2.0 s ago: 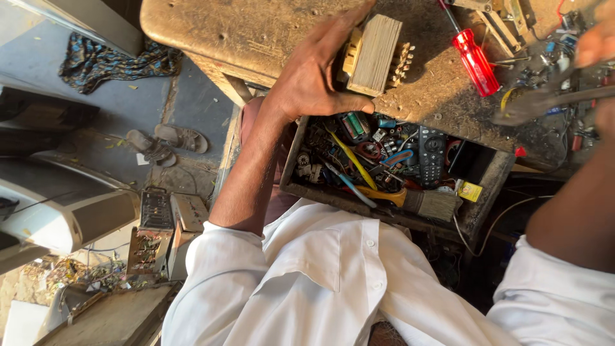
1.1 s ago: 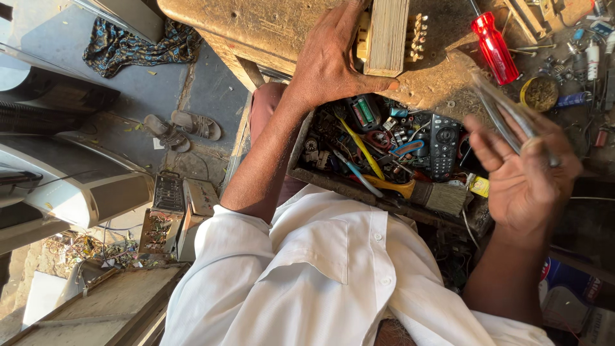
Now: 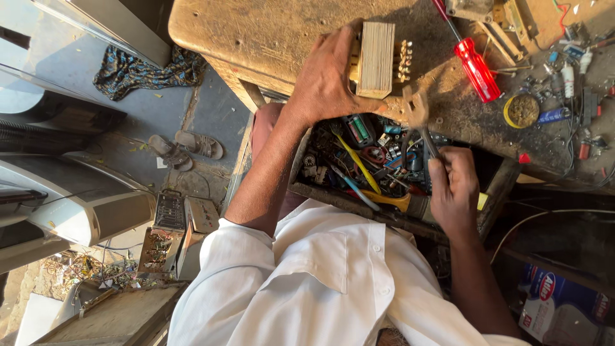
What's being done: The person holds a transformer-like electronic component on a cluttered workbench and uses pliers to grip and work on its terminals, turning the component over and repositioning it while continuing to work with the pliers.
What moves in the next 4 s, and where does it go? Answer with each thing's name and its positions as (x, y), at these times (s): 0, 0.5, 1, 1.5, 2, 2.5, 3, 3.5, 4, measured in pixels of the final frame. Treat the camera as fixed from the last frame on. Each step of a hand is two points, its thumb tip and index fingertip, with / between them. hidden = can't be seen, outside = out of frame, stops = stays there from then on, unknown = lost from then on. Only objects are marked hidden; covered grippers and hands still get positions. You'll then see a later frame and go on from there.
laminated transformer with green label: (377, 60) (379, 60) (403, 58) stops
large metal pliers: (423, 130) (554, 153) (491, 136) (554, 250) (459, 125) (466, 141) (532, 191) (416, 121) (520, 205)
left hand: (382, 108)/(362, 23) (385, 90)/(367, 20) (403, 81)/(389, 18) (406, 87)/(384, 21) (396, 89)/(384, 25) (394, 87)/(379, 19) (397, 93)/(386, 25) stops
right hand: (434, 162)/(436, 159) (513, 201)/(519, 174) (443, 167)/(485, 150) (455, 169)/(439, 181) (437, 161)/(437, 156) (427, 171)/(431, 175) (448, 178)/(445, 172) (416, 169)/(412, 172) (429, 170)/(426, 171)

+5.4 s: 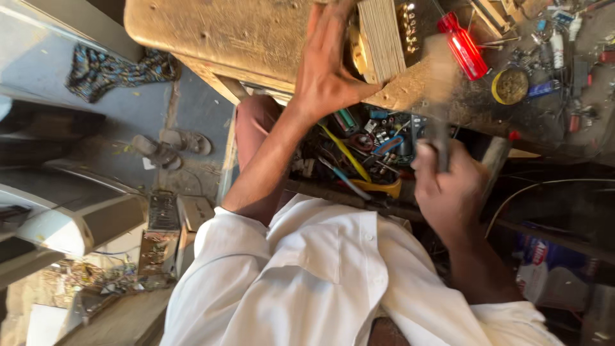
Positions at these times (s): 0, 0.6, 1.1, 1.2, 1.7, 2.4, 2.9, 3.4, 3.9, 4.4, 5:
laminated transformer with green label: (381, 40) (378, 38) (379, 40) (374, 37) (381, 35) (376, 34) (382, 29) (364, 40) (359, 50) (359, 30) (372, 38)
large metal pliers: (439, 104) (422, 106) (530, 182) (410, 106) (531, 175) (405, 105) (502, 117) (484, 123) (472, 122) (462, 116) (463, 94)
left hand: (386, 79)/(357, 1) (387, 75)/outside (389, 77)/outside (387, 76)/outside (391, 77)/outside (387, 76)/outside (390, 74)/outside (378, 47)/(348, 25) (378, 45)/(332, 42) (374, 68)/outside (374, 79)/(348, 14)
right hand: (425, 150)/(426, 150) (424, 150)/(423, 151) (440, 157)/(438, 151) (419, 155)/(418, 151) (433, 154)/(432, 146) (410, 153)/(412, 157) (443, 149)/(437, 147) (450, 163)/(444, 158) (445, 161)/(438, 155) (444, 155)/(438, 146) (465, 128)/(496, 92)

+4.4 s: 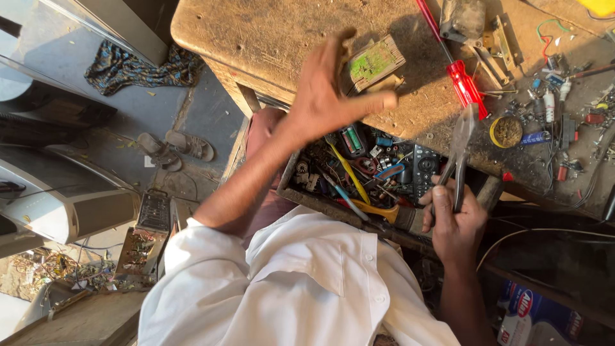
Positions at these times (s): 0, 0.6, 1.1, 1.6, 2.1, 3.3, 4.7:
laminated transformer with green label: (375, 64) (385, 73) (402, 87) (406, 85) (406, 87) (402, 89) (373, 75)
large metal pliers: (459, 156) (463, 134) (482, 130) (488, 160) (439, 131) (488, 174) (430, 163)
left hand: (384, 99)/(350, 32) (383, 110)/(367, 49) (389, 114)/(386, 57) (381, 113)/(398, 60) (380, 107)/(393, 57) (377, 113)/(386, 56) (383, 103)/(360, 49)
right hand: (439, 189)/(435, 181) (462, 165)/(492, 136) (459, 165)/(496, 140) (460, 172)/(505, 153) (443, 177)/(474, 148) (450, 179)/(486, 166) (418, 198)/(446, 172)

